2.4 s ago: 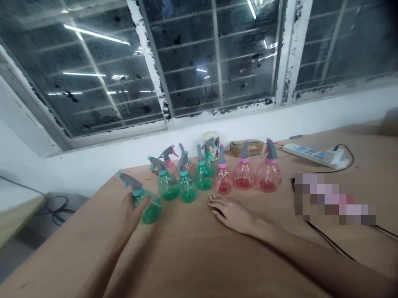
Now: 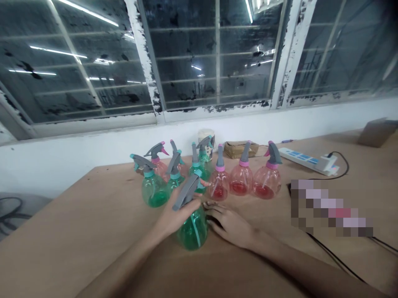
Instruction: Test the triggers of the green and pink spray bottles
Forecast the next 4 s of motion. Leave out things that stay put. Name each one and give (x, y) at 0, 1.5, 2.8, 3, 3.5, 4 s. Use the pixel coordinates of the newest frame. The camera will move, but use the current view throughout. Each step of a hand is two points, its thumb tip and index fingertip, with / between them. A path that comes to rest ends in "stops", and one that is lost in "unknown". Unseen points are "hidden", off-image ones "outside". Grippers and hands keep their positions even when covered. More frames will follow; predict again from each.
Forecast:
left hand: (199, 199)/(205, 182) (200, 192)/(203, 188) (200, 193)/(202, 184) (200, 192)/(202, 183) (199, 192)/(201, 183) (201, 191)/(197, 198)

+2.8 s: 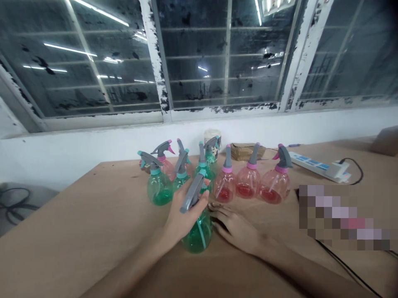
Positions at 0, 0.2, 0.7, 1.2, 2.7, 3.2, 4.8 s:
green spray bottle with grey trigger: (197, 225) (196, 225) (197, 224) (196, 227) (197, 227) (199, 230) (134, 198)
left hand: (207, 192)/(209, 184) (208, 192)/(209, 183) (207, 192)/(208, 183) (209, 191)/(204, 198) (208, 191)/(210, 191) (212, 195)/(212, 188) (137, 185)/(123, 177)
right hand: (215, 224)/(206, 216) (215, 224)/(206, 215) (215, 224)/(207, 216) (215, 223)/(206, 215) (215, 223)/(207, 215) (216, 224)/(207, 216) (208, 203)/(202, 204)

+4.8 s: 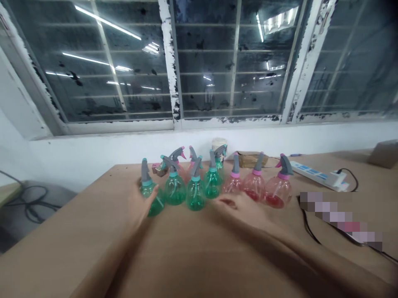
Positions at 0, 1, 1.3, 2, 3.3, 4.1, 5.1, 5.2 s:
pink spray bottle with grey trigger: (193, 167) (198, 156) (196, 129) (238, 237) (233, 238) hidden (236, 240) (236, 239)
pink spray bottle with grey trigger: (175, 167) (175, 167) (175, 167) (175, 167) (175, 167) (176, 168) (194, 166) (194, 166)
right hand: (220, 202)/(214, 204) (195, 141)/(199, 135) (200, 102)/(207, 98) (237, 200)/(233, 186) (218, 156)/(217, 152) (180, 158)/(176, 148) (197, 165)/(203, 167) (201, 193)/(205, 194)

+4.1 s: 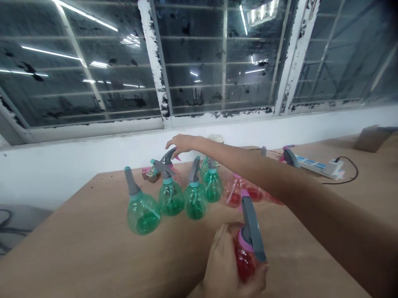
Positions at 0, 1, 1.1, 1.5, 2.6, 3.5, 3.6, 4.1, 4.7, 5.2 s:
pink spray bottle with grey trigger: hidden (249, 252) (249, 251) (248, 254) (233, 239) (230, 237) (228, 237) (229, 239) (233, 242) (232, 241)
pink spray bottle with grey trigger: (170, 171) (190, 166) stops
right hand: (174, 160)/(168, 150) (197, 170)/(203, 170) (205, 205)/(209, 203) (205, 233)/(196, 225) unknown

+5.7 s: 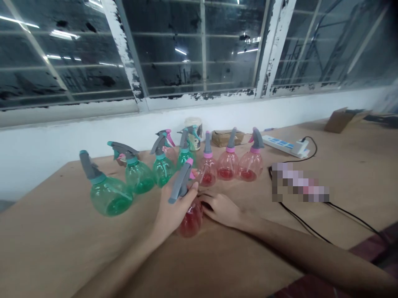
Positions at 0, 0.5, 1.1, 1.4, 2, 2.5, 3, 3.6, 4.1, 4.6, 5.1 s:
pink spray bottle with grey trigger: (189, 214) (189, 213) (190, 218) (190, 217) (190, 218) (188, 222) (191, 218) stops
left hand: (196, 184)/(196, 175) (194, 183)/(194, 178) (197, 187)/(198, 180) (197, 187)/(198, 182) (196, 187)/(197, 183) (199, 188)/(197, 192) (194, 194)/(194, 193) (195, 194)/(198, 184) (202, 191)/(201, 185) (202, 190)/(201, 188) (198, 192)/(200, 179)

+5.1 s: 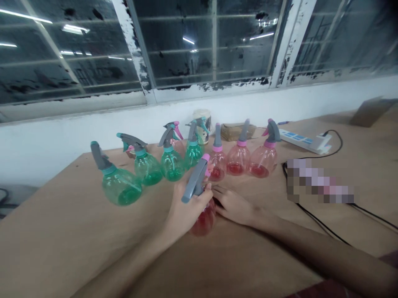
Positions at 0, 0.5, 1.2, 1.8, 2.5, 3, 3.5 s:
pink spray bottle with grey trigger: (202, 212) (202, 211) (201, 216) (201, 213) (215, 200) (302, 178) (296, 165)
left hand: (207, 186)/(209, 173) (209, 183)/(211, 180) (215, 186)/(210, 187) (213, 183)/(209, 171) (221, 208)/(198, 172) (219, 220)/(215, 203) (218, 223)/(217, 208)
right hand: (211, 204)/(202, 199) (211, 204)/(203, 198) (211, 204)/(202, 196) (213, 195)/(206, 190) (213, 228)/(214, 191) (290, 191)/(297, 169) (283, 172)/(298, 156)

